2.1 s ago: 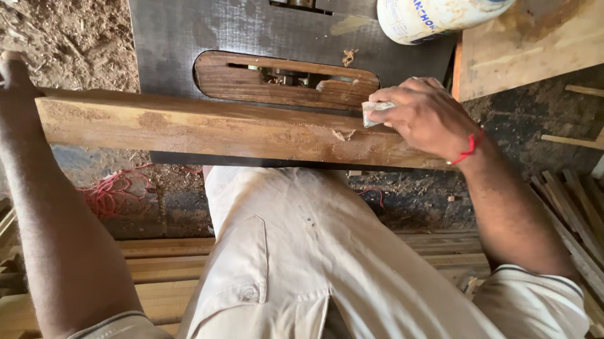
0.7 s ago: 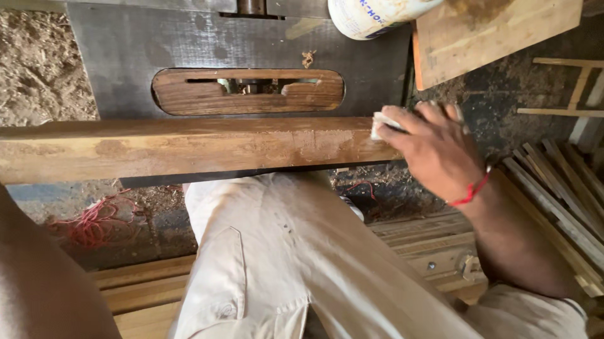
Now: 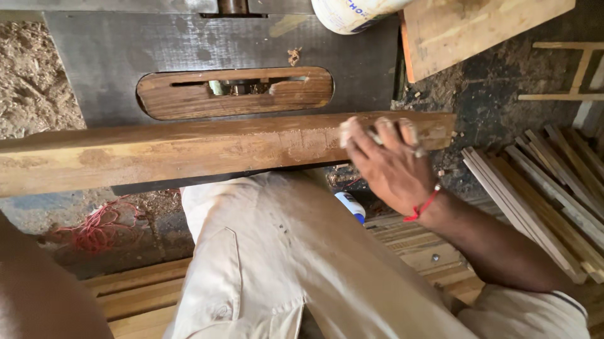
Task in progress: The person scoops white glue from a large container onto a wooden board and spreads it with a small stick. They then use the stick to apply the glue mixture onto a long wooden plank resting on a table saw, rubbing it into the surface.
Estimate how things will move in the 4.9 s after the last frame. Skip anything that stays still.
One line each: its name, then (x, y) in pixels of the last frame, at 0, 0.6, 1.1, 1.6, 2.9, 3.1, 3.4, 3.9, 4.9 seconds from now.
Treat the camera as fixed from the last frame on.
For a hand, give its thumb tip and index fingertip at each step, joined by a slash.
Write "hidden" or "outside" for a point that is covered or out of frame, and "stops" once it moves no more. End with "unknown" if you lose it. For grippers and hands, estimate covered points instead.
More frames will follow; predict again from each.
long wooden plank: (226, 149) (255, 138) (256, 135) (254, 131) (240, 138) (238, 135) (235, 147) (231, 145) (243, 122)
small flat scraper: (353, 134) (325, 150) (240, 140) (188, 126) (224, 139) (236, 137) (165, 112) (299, 127) (268, 105)
left hand: outside/(3, 106) outside/(2, 111) (1, 121)/(13, 123) (6, 116)/(17, 118) outside/(4, 114) outside/(4, 120) outside outside outside
right hand: (362, 154)/(351, 137) (327, 176)/(324, 145) (249, 157)/(246, 128) (193, 151)/(194, 122) (234, 157)/(230, 129) (246, 159)/(243, 134) (182, 105)/(166, 109) (310, 124)/(293, 129) (285, 127)/(268, 120)

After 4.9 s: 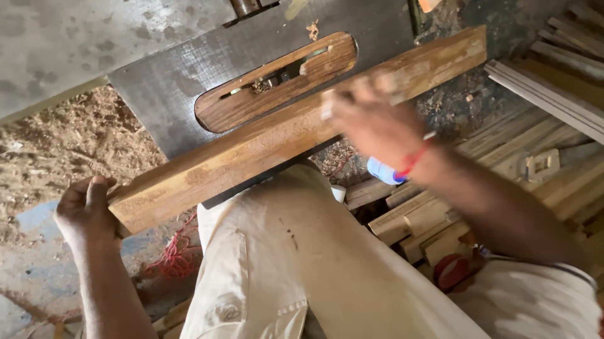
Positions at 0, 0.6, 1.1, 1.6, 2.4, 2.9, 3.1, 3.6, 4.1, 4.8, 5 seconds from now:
long wooden plank: (302, 127) (312, 127) (305, 119) (291, 118) (335, 117) stops
small flat scraper: (329, 105) (361, 127) (357, 115) (368, 114) (385, 129) (394, 114) (390, 127) (370, 120) (447, 90) (457, 86) (458, 91)
left hand: (101, 179)/(103, 179) (96, 186)/(97, 187) (91, 179)/(96, 180) (84, 175)/(92, 175) (45, 228)/(28, 232) (301, 196)/(289, 194) (299, 194)/(288, 192) (310, 187)/(304, 181) (315, 165)/(311, 148) (314, 174)/(307, 163) (322, 182)/(322, 176)
right hand: (351, 120)/(333, 118) (366, 149)/(364, 125) (354, 121)/(356, 105) (371, 120)/(367, 108) (387, 145)/(390, 121) (400, 132)/(394, 115) (398, 129)/(390, 120) (376, 134)/(372, 117) (451, 105)/(444, 90) (465, 96)/(462, 82) (468, 96)/(462, 84)

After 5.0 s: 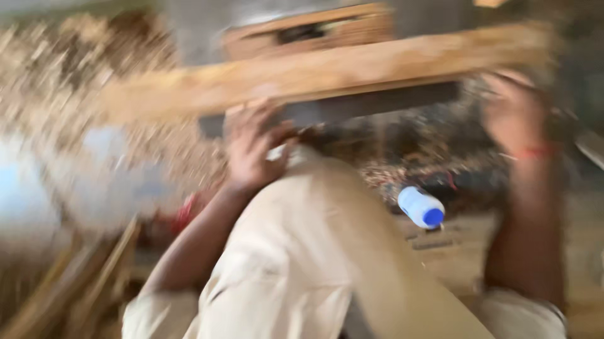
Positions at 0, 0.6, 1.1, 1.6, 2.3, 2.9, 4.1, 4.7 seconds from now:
long wooden plank: (321, 73) (321, 73) (298, 74) (275, 65) (257, 56) (264, 56) stops
small flat scraper: (479, 87) (502, 74) (236, 121) (224, 101) (214, 107) (212, 94) (248, 92) (243, 94)
left hand: (288, 139)/(284, 125) (267, 154)/(266, 145) (95, 107)/(70, 96) (93, 90)/(115, 80) (89, 73)/(110, 59) (86, 75)/(104, 62) (78, 76)/(96, 64) (78, 79)/(94, 67)
right hand: (492, 93)/(486, 78) (514, 86)/(506, 74) (247, 137)/(240, 116) (228, 114)/(226, 92) (219, 122)/(217, 104) (215, 106)/(211, 84) (255, 110)/(252, 89) (248, 108)/(246, 90)

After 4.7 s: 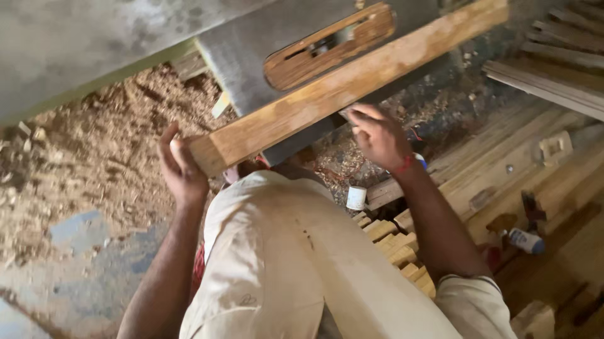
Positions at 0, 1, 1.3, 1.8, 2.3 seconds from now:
long wooden plank: (354, 80) (356, 79) (362, 78) (355, 78) (371, 81)
small flat scraper: (347, 115) (301, 166) (307, 134) (303, 143) (288, 154)
left hand: (177, 143)/(174, 127) (182, 141)/(180, 128) (182, 141)/(182, 126) (191, 140)/(186, 127) (192, 138)/(188, 125)
right hand: (357, 125)/(349, 111) (309, 174)/(302, 158) (311, 146)/(306, 126) (311, 158)/(304, 140) (296, 171)/(289, 149)

